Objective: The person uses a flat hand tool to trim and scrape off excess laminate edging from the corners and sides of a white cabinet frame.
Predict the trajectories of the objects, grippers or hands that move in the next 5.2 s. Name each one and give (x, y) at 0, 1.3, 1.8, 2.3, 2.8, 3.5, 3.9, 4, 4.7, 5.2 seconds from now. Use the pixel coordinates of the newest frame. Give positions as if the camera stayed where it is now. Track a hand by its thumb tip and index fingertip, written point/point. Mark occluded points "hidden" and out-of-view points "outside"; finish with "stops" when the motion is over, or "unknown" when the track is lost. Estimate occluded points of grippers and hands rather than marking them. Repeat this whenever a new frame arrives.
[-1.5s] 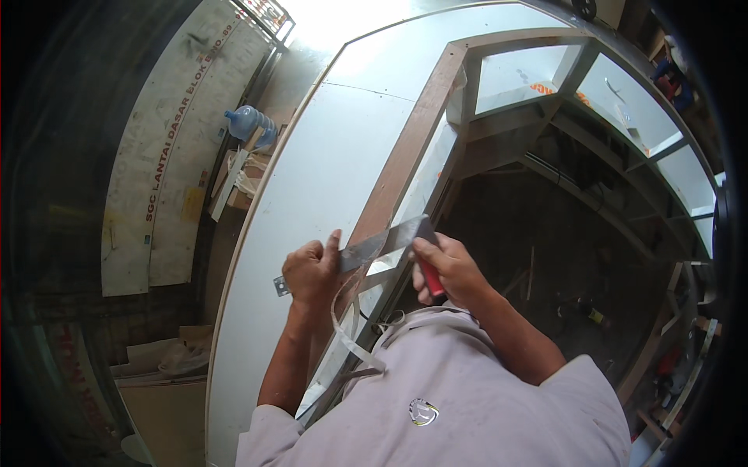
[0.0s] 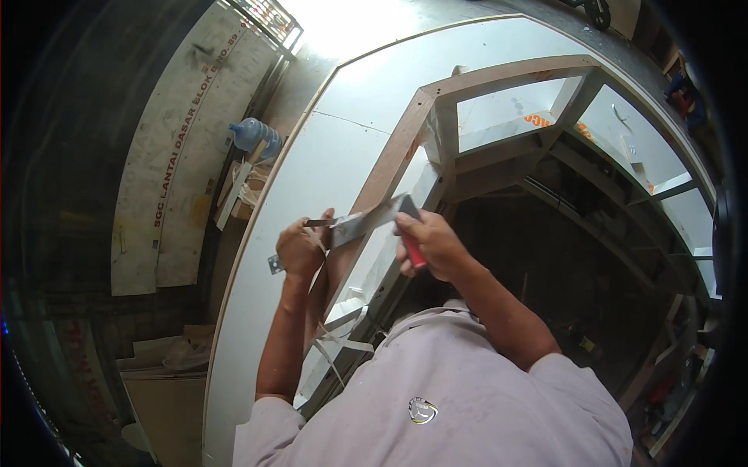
steel try square with red handle: (374, 218) (407, 160) (408, 148) (406, 131) (396, 128) (419, 145) (353, 192) (324, 189) (237, 165) (462, 157)
thin laminate offcut strip: (321, 315) (342, 231) (330, 208) (340, 190) (356, 195) (435, 164) (352, 262) (294, 316) outside hidden
left hand: (329, 216)/(316, 239) (362, 161)/(343, 191) (367, 143)/(346, 172) (367, 133)/(346, 158) (358, 127)/(337, 147) (469, 203)/(439, 187) (364, 284)/(374, 282) (299, 343)/(307, 335) outside (244, 349)/(235, 343)
right hand: (400, 217)/(398, 234) (436, 152)/(432, 172) (439, 136)/(436, 155) (442, 122)/(439, 141) (427, 120)/(424, 138) (459, 147)/(449, 151) (407, 173)/(403, 174) (384, 162)/(381, 167) (281, 157)/(271, 160) (507, 196)/(487, 181)

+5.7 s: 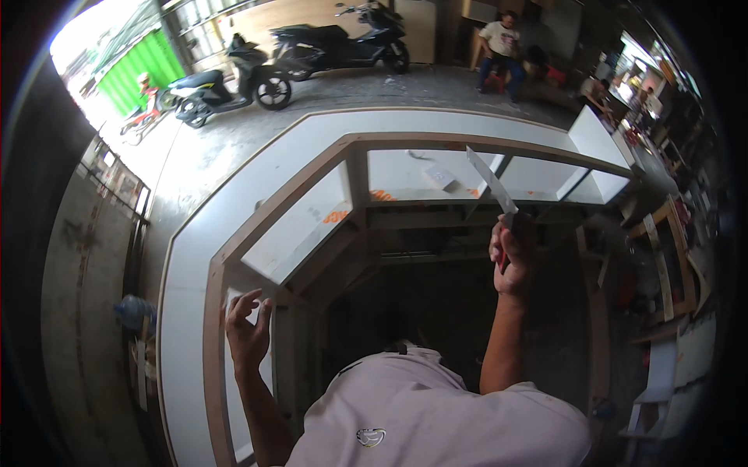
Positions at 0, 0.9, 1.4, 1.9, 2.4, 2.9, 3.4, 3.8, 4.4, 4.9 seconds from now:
steel try square with red handle: (503, 201) (576, 204) (554, 160) (531, 150) (511, 153) (506, 153) (502, 150) (493, 150) (502, 144) (494, 140)
thin laminate offcut strip: hidden hidden hidden hidden hidden hidden hidden hidden (499, 133) (486, 122)
left hand: (267, 303)/(260, 293) (401, 157)/(399, 155) (401, 142)/(398, 140) (505, 123)/(491, 123) (535, 148)/(516, 136) (513, 151)/(500, 145) (512, 148)/(499, 144) (509, 143)/(490, 139) (411, 103)/(387, 121) (298, 166)/(273, 181)
right hand: (509, 231)/(505, 218) (563, 215)/(572, 216) (533, 185)/(549, 169) (519, 176)/(525, 159) (505, 174)/(513, 155) (495, 174)/(503, 155) (492, 169)/(499, 152) (484, 173)/(491, 156) (483, 168)/(490, 152) (476, 164)/(485, 149)

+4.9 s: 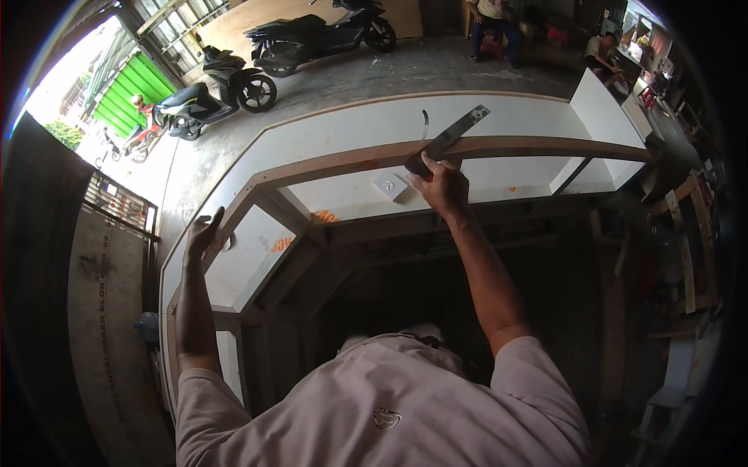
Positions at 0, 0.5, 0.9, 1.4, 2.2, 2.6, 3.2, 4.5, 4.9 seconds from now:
steel try square with red handle: (439, 144) (420, 143) (400, 149) (378, 149) (342, 158) (331, 159) (305, 160) (274, 171) (266, 171)
thin laminate offcut strip: (425, 120) (385, 119) (378, 114) (336, 128) (335, 141) (331, 143) (269, 129) (237, 191) (248, 183)
left hand: (227, 210)/(217, 221) (239, 230)/(221, 243) (241, 232)/(221, 244) (243, 230)/(224, 244) (245, 227)/(228, 240) (246, 229)/(228, 244) (247, 226)/(230, 240) (246, 233)/(226, 244) (246, 233)/(226, 243)
right hand: (414, 180)/(429, 156) (389, 180)/(403, 155) (376, 191)/(389, 166) (353, 187)/(368, 163) (319, 195)/(333, 170) (311, 199)/(323, 173) (288, 201)/(300, 177) (276, 213)/(273, 188) (269, 217)/(265, 193)

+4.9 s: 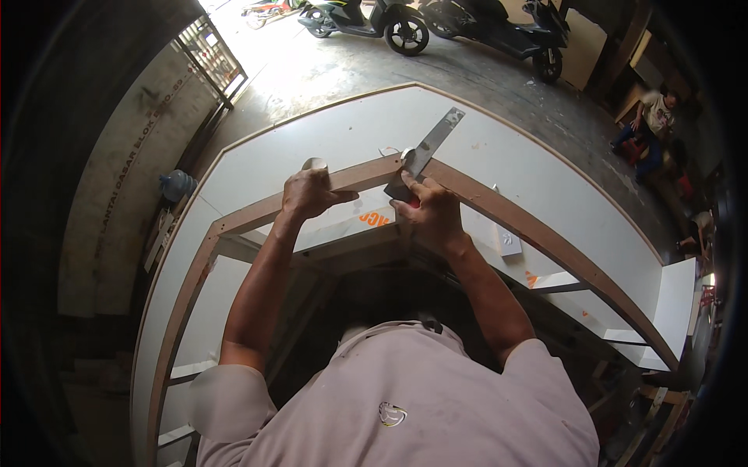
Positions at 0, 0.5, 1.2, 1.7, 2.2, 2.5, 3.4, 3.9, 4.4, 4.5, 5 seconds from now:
steel try square with red handle: (421, 155) (405, 161) (376, 163) (341, 173) (311, 185) (303, 190) (264, 200) (250, 206) (281, 200) (354, 218) (566, 417)
thin laminate offcut strip: (392, 153) (361, 201) hidden hidden hidden hidden hidden hidden hidden hidden hidden
thin laminate offcut strip: hidden (384, 147) (350, 124) (310, 125) (257, 132) (253, 141) (291, 224) (251, 202) (290, 202) (286, 270) hidden
left hand: (352, 201)/(320, 194) (332, 207)/(307, 183) (206, 271)/(185, 253) (213, 277)/(202, 275) (213, 276)/(203, 275) (214, 276)/(203, 275) (217, 275)/(206, 273) (217, 276)/(205, 275) (220, 263)/(197, 244) (231, 251)/(205, 227) (392, 242)/(380, 208)
right hand: (394, 208)/(404, 177) (379, 212)/(388, 179) (351, 216)/(361, 184) (316, 222)/(326, 189) (291, 240)/(298, 208) (285, 241)/(291, 211) (250, 247)/(254, 218) (236, 250)/(242, 222) (267, 254)/(273, 223) (314, 258)/(336, 234) (548, 415)/(565, 414)

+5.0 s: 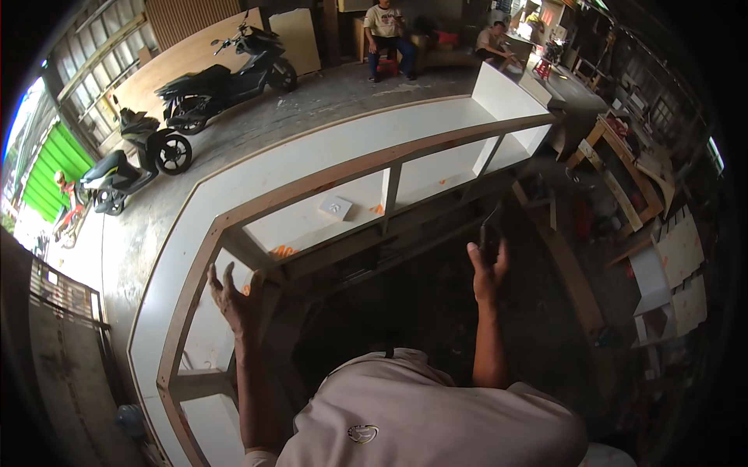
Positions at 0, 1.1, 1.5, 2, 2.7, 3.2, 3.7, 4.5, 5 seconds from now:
steel try square with red handle: (490, 228) (377, 174) (382, 171) (407, 163) (427, 153) (443, 150) (458, 144) (475, 137) (497, 144)
thin laminate offcut strip: hidden hidden hidden (397, 142) (416, 123) (426, 113) (440, 101) (470, 99) (498, 94)
left hand: (254, 276)/(228, 264) (337, 147)/(320, 163) (345, 145)/(328, 160) (365, 136)/(347, 151) (387, 128)/(369, 144) (406, 125)/(388, 139) (422, 120)/(406, 133) (442, 114)/(427, 126) (461, 116)/(448, 126)
right hand: (476, 242)/(489, 228) (403, 175)/(393, 184) (414, 172)/(405, 182) (435, 163)/(425, 172) (454, 151)/(445, 161) (469, 151)/(461, 160) (485, 145)/(477, 153) (501, 140)/(494, 146) (518, 141)/(511, 147)

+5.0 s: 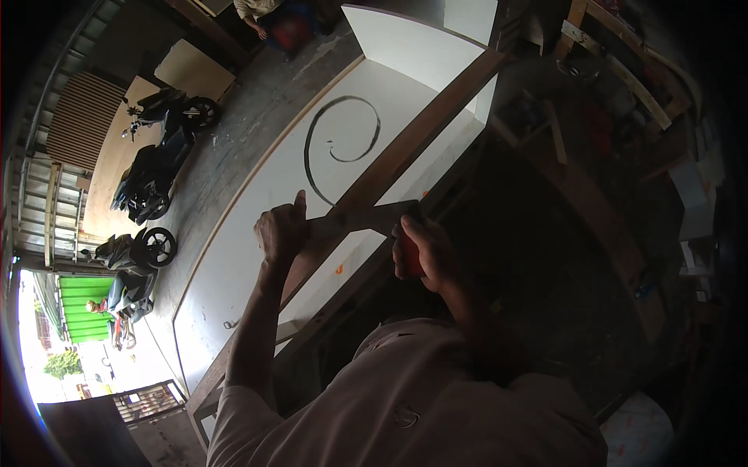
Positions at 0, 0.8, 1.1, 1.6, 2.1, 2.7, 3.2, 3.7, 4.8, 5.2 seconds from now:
steel try square with red handle: (372, 218) (389, 164) (407, 150) (433, 131) (448, 104) (470, 90) (478, 86) (477, 70) (592, 112) (534, 129)
thin laminate offcut strip: (339, 99) (396, 79) (356, 116) (357, 117) (363, 50) (368, 42) (368, 31) (377, 11) hidden hidden
left hand: (298, 194)/(289, 221) (323, 147)/(314, 173) (339, 133)/(328, 161) (363, 115)/(350, 141) (384, 88)/(372, 117) (405, 75)/(392, 100) (416, 65)/(402, 87) (423, 53)/(408, 74) (494, 63)/(462, 41) (476, 39)/(438, 46)
right hand: (402, 212)/(393, 229) (432, 163)/(424, 180) (451, 145)/(443, 162) (472, 124)/(464, 141) (488, 99)/(481, 114) (509, 83)/(504, 96) (512, 81)/(509, 94) (515, 68)/(510, 79) (601, 120)/(594, 123) (538, 137)/(532, 134)

